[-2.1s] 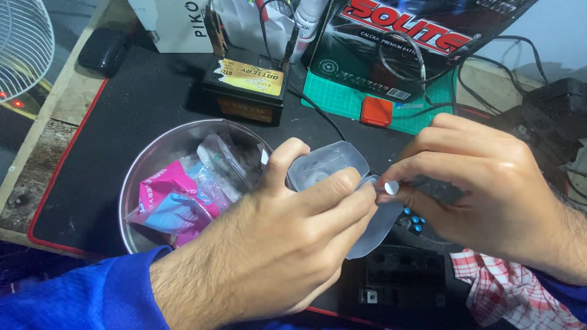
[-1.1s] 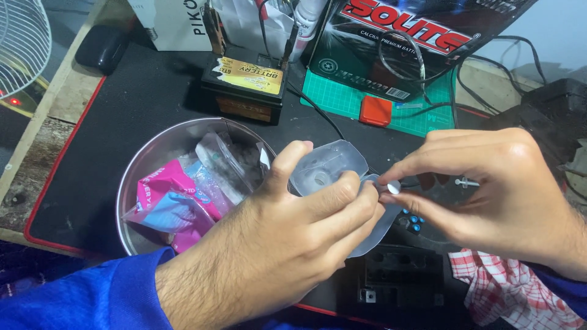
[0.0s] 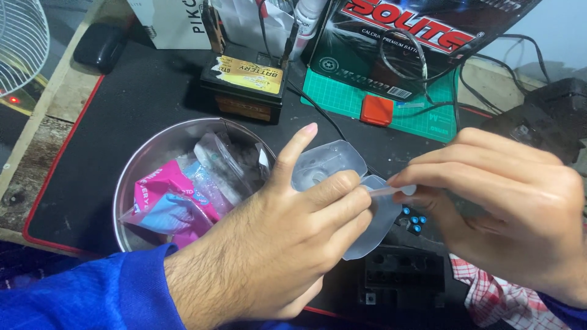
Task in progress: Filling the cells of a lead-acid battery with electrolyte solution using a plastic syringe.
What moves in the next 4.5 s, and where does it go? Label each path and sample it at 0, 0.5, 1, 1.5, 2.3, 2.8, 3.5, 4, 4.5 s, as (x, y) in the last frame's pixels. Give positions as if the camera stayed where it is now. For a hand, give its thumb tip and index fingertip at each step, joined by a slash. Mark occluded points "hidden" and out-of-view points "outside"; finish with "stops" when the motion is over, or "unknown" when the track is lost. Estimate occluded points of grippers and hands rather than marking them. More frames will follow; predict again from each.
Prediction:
large clear syringe with blue needle hub: (378, 192) (381, 191) (382, 192) (382, 195) (379, 201) (380, 202) (380, 207) (386, 200) (416, 211)
left hand: (320, 268)/(358, 205) (320, 271)/(360, 205) (317, 269)/(359, 208) (319, 263)/(357, 216) (335, 292)/(360, 219) (333, 304)/(372, 212) (337, 303)/(373, 223) (334, 278)/(363, 215) (356, 297)/(399, 216)
right hand: (410, 178)/(400, 185) (412, 181)/(403, 179) (407, 184)/(403, 180) (395, 189)/(399, 194) (391, 191)/(394, 197) (399, 190)/(396, 199) (407, 190)/(402, 198) (409, 191)/(407, 196) (428, 219)/(429, 186)

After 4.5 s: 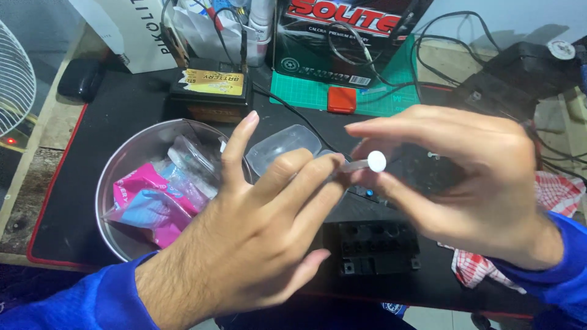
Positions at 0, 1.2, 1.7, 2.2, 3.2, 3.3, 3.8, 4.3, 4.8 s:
large clear syringe with blue needle hub: (351, 167) (559, 164) (525, 236) (488, 242) (459, 243) (457, 248) (437, 243) (435, 243) (461, 251)
left hand: (323, 257)/(341, 175) (355, 290)/(330, 239) (336, 264)/(333, 220) (321, 260)/(331, 219) (321, 254)/(330, 220) stops
right hand: (355, 168)/(349, 139) outside (562, 263)/(552, 247) (533, 253)/(517, 246) (510, 254)/(518, 261) (510, 258)/(518, 267) (479, 249)/(492, 257) (483, 245)/(492, 260) (490, 293)/(524, 264)

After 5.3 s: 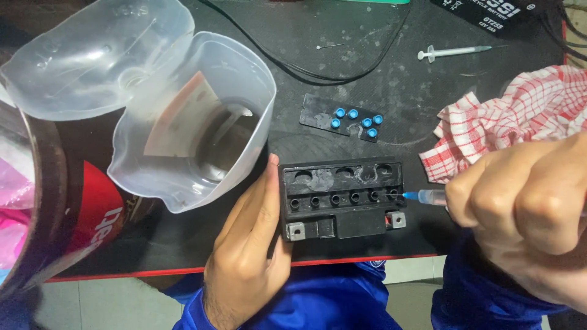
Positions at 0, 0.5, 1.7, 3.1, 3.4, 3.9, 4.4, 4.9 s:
large clear syringe with blue needle hub: (472, 199) (440, 212) (406, 207) (489, 187) (502, 200) (503, 204) (500, 202) (484, 206)
left hand: (267, 220)/(272, 169) (261, 220)/(268, 170) (262, 222)/(272, 170) (261, 231)/(275, 170) (271, 223)/(274, 171) stops
right hand: (509, 256)/outside (555, 259)/(566, 260) (527, 226)/(515, 194) outside outside outside outside (506, 200)/(536, 183)

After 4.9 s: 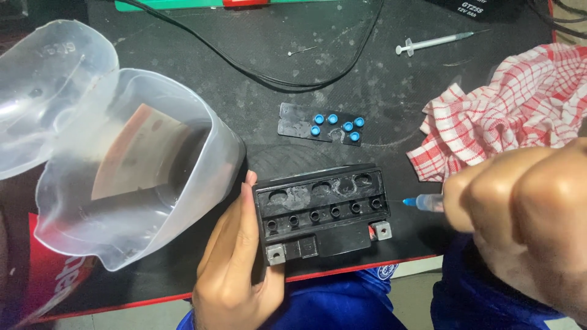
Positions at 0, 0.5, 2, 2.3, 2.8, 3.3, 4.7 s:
large clear syringe with blue needle hub: (472, 204) (498, 199) (492, 198) (487, 191) (491, 212) (470, 208) (477, 191)
right hand: (494, 197)/(524, 177) outside outside outside/(557, 224) outside/(578, 231) outside (585, 218)/(568, 242)

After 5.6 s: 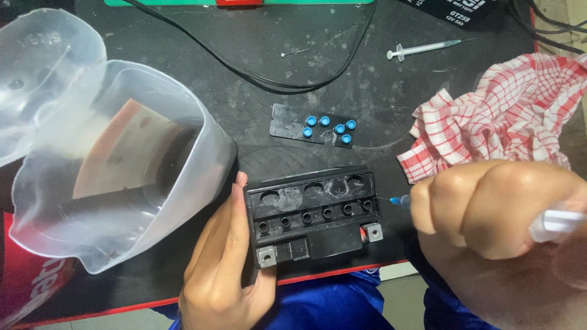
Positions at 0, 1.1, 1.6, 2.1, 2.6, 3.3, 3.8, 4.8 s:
large clear syringe with blue needle hub: (468, 213) (422, 227) (447, 232) (445, 224) (440, 232) (425, 225) (402, 246) (357, 244)
right hand: (578, 232)/(518, 262) (546, 295)/(496, 307) unknown

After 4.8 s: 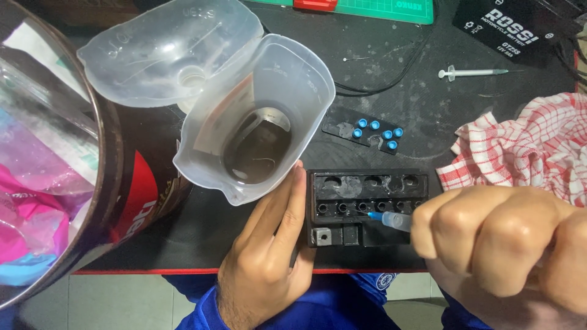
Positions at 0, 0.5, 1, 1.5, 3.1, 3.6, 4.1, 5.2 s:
large clear syringe with blue needle hub: (440, 230) (451, 227) (466, 222) (475, 222) (435, 230) (437, 233) (446, 229) (444, 229)
left hand: (289, 229)/(300, 176) (289, 229)/(300, 175) (287, 229)/(300, 174) (287, 230)/(300, 172) (284, 237)/(305, 194) unknown
right hand: (574, 283)/(545, 292) outside/(546, 283) outside/(564, 283) outside/(580, 301) (540, 245)/(528, 270) (513, 236)/(512, 264) (520, 246)/(516, 268) (528, 239)/(521, 265)

